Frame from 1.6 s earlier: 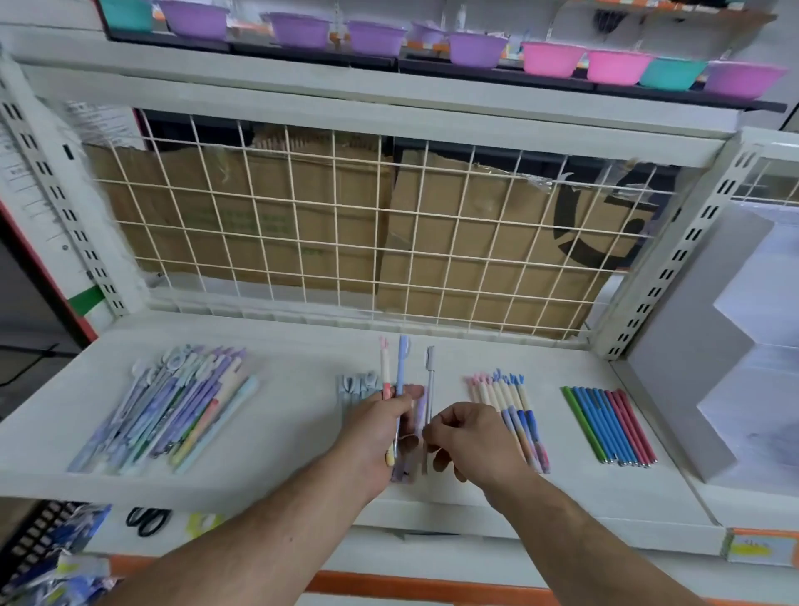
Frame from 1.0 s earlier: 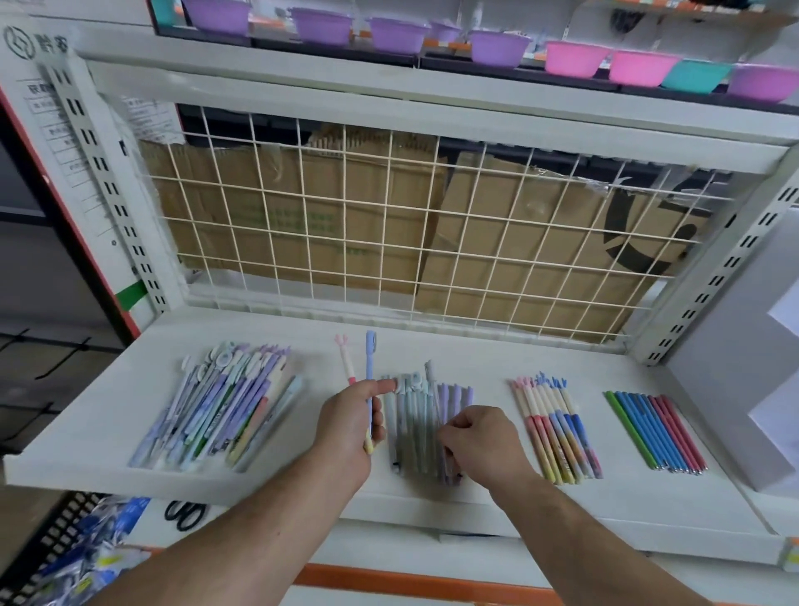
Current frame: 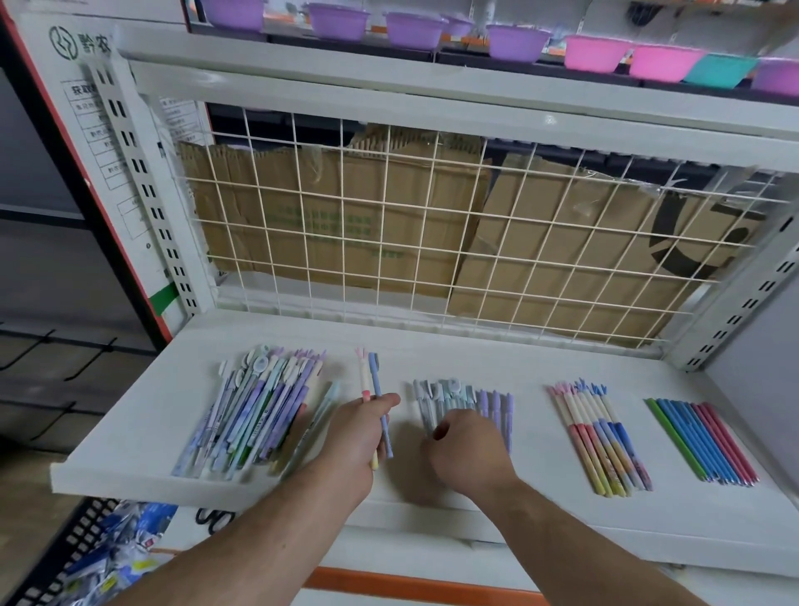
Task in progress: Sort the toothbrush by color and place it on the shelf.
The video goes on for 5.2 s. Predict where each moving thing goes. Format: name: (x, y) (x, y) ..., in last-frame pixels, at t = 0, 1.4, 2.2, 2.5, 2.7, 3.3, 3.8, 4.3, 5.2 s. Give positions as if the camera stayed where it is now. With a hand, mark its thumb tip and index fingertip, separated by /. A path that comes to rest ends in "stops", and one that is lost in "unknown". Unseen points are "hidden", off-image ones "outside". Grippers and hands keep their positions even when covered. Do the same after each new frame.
periwinkle blue pen: (381, 406) (498, 416) (413, 422) (414, 415) stops
pink, cream and yellow pen: (368, 406) (414, 399) (381, 418) (400, 416) (440, 400) (571, 431) (560, 425) (568, 441) (568, 441)
left hand: (397, 400)/(392, 409) (430, 397)/(437, 410) (392, 415)/(397, 418) (411, 414)/(407, 424) (455, 415)/(461, 426) (550, 439)/(558, 440) (545, 442)/(553, 451) (462, 425)/(468, 425) (325, 415)/(310, 409)
right hand: (431, 437)/(434, 442) (507, 446)/(512, 462) (420, 442)/(421, 442) (433, 430)/(432, 441) (452, 433)/(457, 439) (581, 446)/(578, 448) (579, 446)/(565, 439) (495, 428)/(492, 413) (397, 420)/(396, 404)

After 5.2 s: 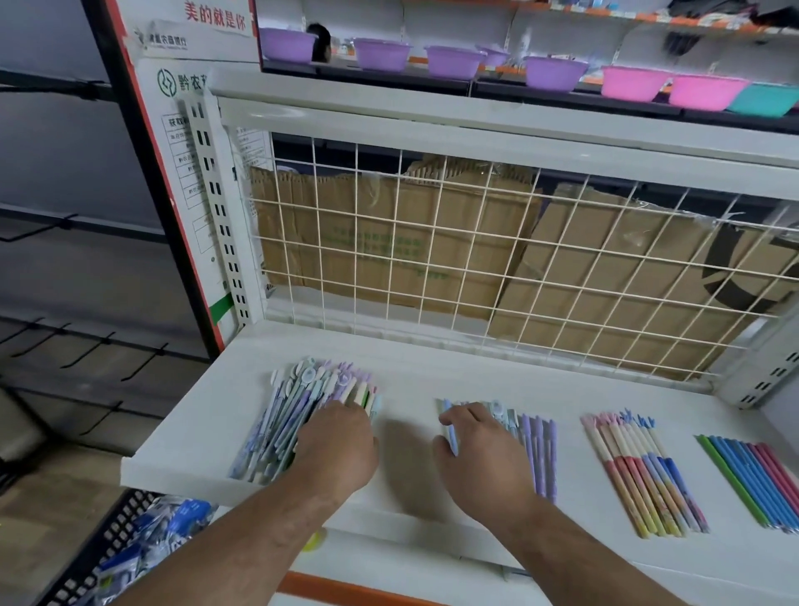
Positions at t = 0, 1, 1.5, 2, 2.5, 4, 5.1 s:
pink, cream and yellow pen: hidden hidden (501, 416) (595, 450) (612, 459) hidden (614, 472)
pale blue pen: hidden (380, 398) (497, 436) (539, 448) (567, 457) (673, 472) (523, 441)
green pen: hidden hidden hidden (538, 436) (567, 451) (725, 472) (724, 482)
purple and cream pen: hidden hidden hidden hidden (553, 451) (650, 472) (475, 439)
left hand: (370, 430)/(354, 422) (364, 430)/(362, 420) (506, 419)/(502, 438) (542, 440)/(542, 454) (568, 444)/(575, 457) (667, 458)/(672, 459) (484, 426)/(493, 423)
right hand: (442, 439)/(441, 422) (511, 454)/(505, 461) (514, 444)/(523, 448) (599, 468)/(601, 461) (626, 469)/(626, 472) (749, 489)/(742, 493) (529, 452)/(526, 441)

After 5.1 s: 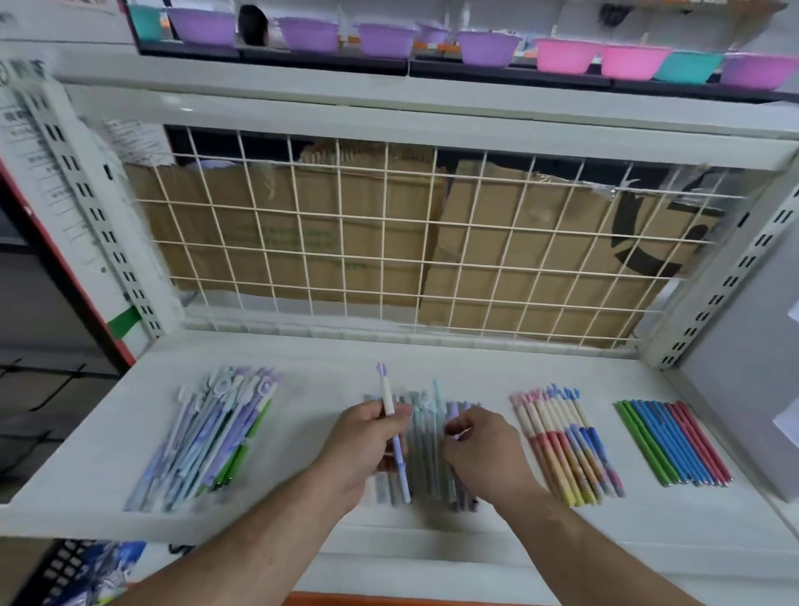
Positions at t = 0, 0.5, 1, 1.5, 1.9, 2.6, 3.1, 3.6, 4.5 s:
purple and cream pen: (395, 434) (371, 437) (406, 434) (384, 446) (357, 439) (381, 404) (490, 426) (521, 431) (526, 452)
left hand: (404, 419)/(413, 415) (384, 420)/(387, 428) (412, 437)/(412, 444) (390, 443)/(383, 455) (364, 435)/(356, 452) (400, 386)/(404, 400) (431, 419)/(439, 412) (443, 438)/(454, 441) (359, 489)/(355, 409)
right hand: (450, 440)/(446, 429) (452, 443)/(453, 428) (458, 421)/(462, 418) (433, 437)/(431, 427) (407, 429)/(413, 424) (401, 428)/(398, 433) (491, 436)/(495, 436) (523, 440)/(526, 445) (420, 440)/(418, 438)

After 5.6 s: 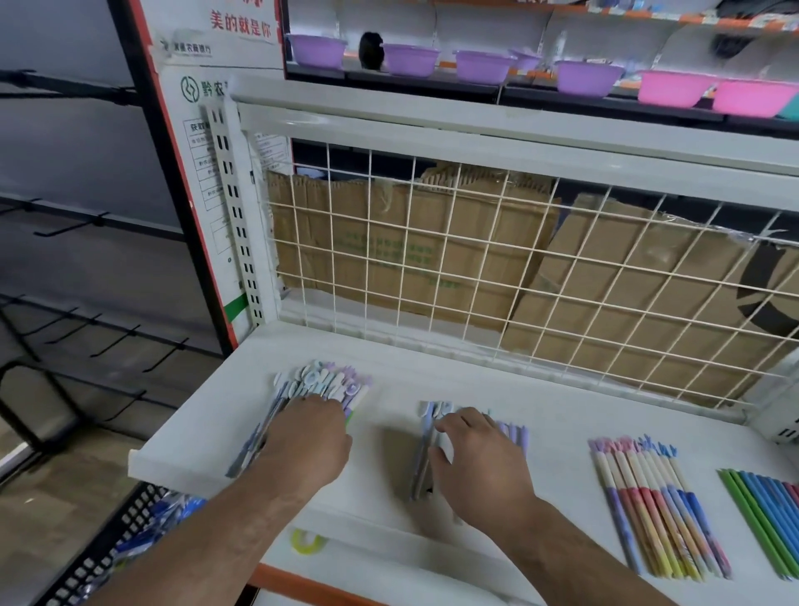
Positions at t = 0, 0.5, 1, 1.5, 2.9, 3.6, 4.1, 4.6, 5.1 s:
green pen: hidden (371, 411) (415, 421) (472, 433) (761, 506) (765, 515) stops
purple and cream pen: hidden hidden (365, 400) (451, 413) (651, 465) (650, 468) (654, 493) (589, 470) (587, 483)
purple and cream pen: hidden hidden hidden (452, 413) (647, 460) (646, 463) (639, 464) (567, 451) (520, 446)
solid purple pen: hidden hidden hidden (457, 422) (661, 472) (662, 478) (658, 477) (576, 457) (526, 463)
left hand: (345, 422)/(329, 417) (349, 423)/(341, 413) (351, 424)/(353, 414) (473, 433)/(476, 436) (685, 478)/(694, 488) (680, 481)/(697, 495) (663, 479)/(695, 496) (597, 459)/(621, 462) (546, 470)/(552, 477)
right hand: (432, 475)/(438, 461) (428, 459)/(432, 452) (453, 453)/(450, 440) (468, 451)/(483, 459) (784, 538)/(791, 549) (778, 537)/(795, 548) (718, 508)/(721, 518) (592, 482)/(614, 467) (589, 506)/(594, 485)

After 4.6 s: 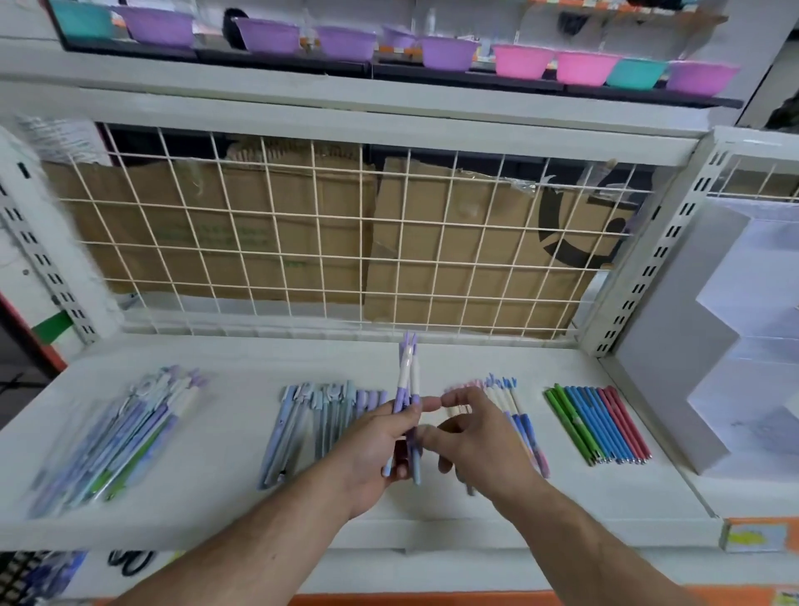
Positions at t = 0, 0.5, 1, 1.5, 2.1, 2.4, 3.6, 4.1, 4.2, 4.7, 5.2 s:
purple and cream pen: (416, 415) (430, 427) (450, 429) hidden hidden hidden (446, 439) stops
purple and cream pen: (399, 402) (366, 408) (384, 406) (413, 414) (402, 410) (411, 411) (435, 439) stops
solid purple pen: (406, 406) (370, 422) (392, 416) (430, 405) (395, 412) (404, 408) (390, 431) (385, 439) (382, 428) stops
left hand: (423, 403)/(442, 401) (388, 425)/(397, 429) (415, 417)/(425, 423) (435, 415)/(467, 421) (406, 411)/(421, 433) (408, 418)/(425, 429) (365, 427)/(374, 433) (347, 430)/(354, 433) (343, 433)/(350, 435) (289, 434)/(293, 433) (173, 426)/(158, 420)
right hand: (412, 426)/(437, 407) (431, 447)/(435, 428) (452, 437)/(454, 445) (423, 448)/(427, 435) (400, 449)/(397, 446) (398, 441)/(402, 451) (388, 445)/(396, 434) (394, 441)/(394, 437) (395, 439)/(393, 435) (327, 425)/(337, 406) (261, 418)/(270, 399)

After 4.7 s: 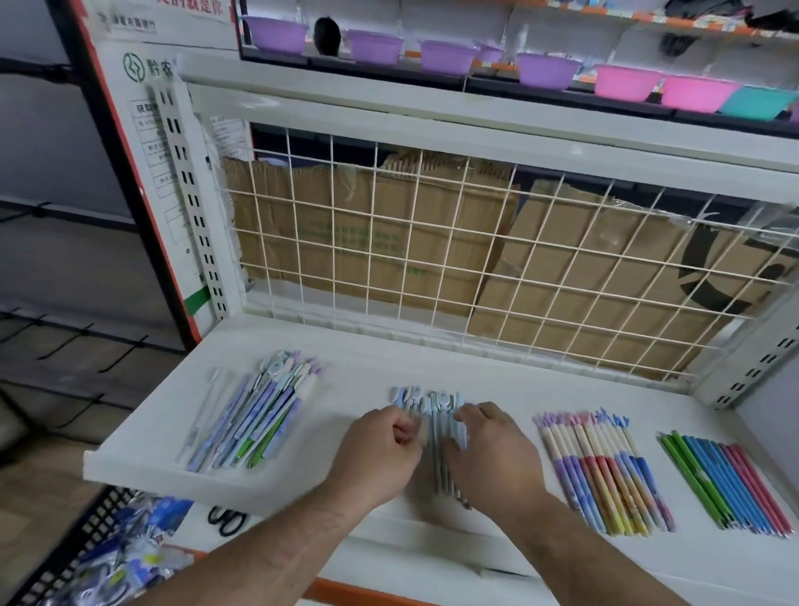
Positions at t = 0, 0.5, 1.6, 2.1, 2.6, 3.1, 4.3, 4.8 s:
purple and cream pen: hidden hidden (327, 388) (419, 400) (557, 440) (575, 474) hidden hidden
purple and cream pen: hidden hidden hidden (422, 401) (492, 433) (518, 448) (558, 448) (565, 458)
green pen: hidden hidden hidden (431, 452) (513, 475) (530, 489) (531, 489) (516, 470)
white pen: hidden hidden hidden (413, 434) (495, 458) (515, 468) (513, 465) (487, 457)
left hand: (412, 437)/(416, 436) (301, 409)/(286, 401) (302, 418)/(304, 407) (433, 415)/(440, 421) (517, 440)/(514, 446) (541, 453)/(537, 453) (537, 445)/(540, 451) (512, 439)/(524, 438)
right hand: (447, 434)/(453, 417) (387, 416)/(392, 398) (416, 422)/(415, 411) (451, 435)/(455, 443) (556, 468)/(564, 470) (583, 478)/(600, 490) (560, 458)/(563, 476) (572, 454)/(590, 478)

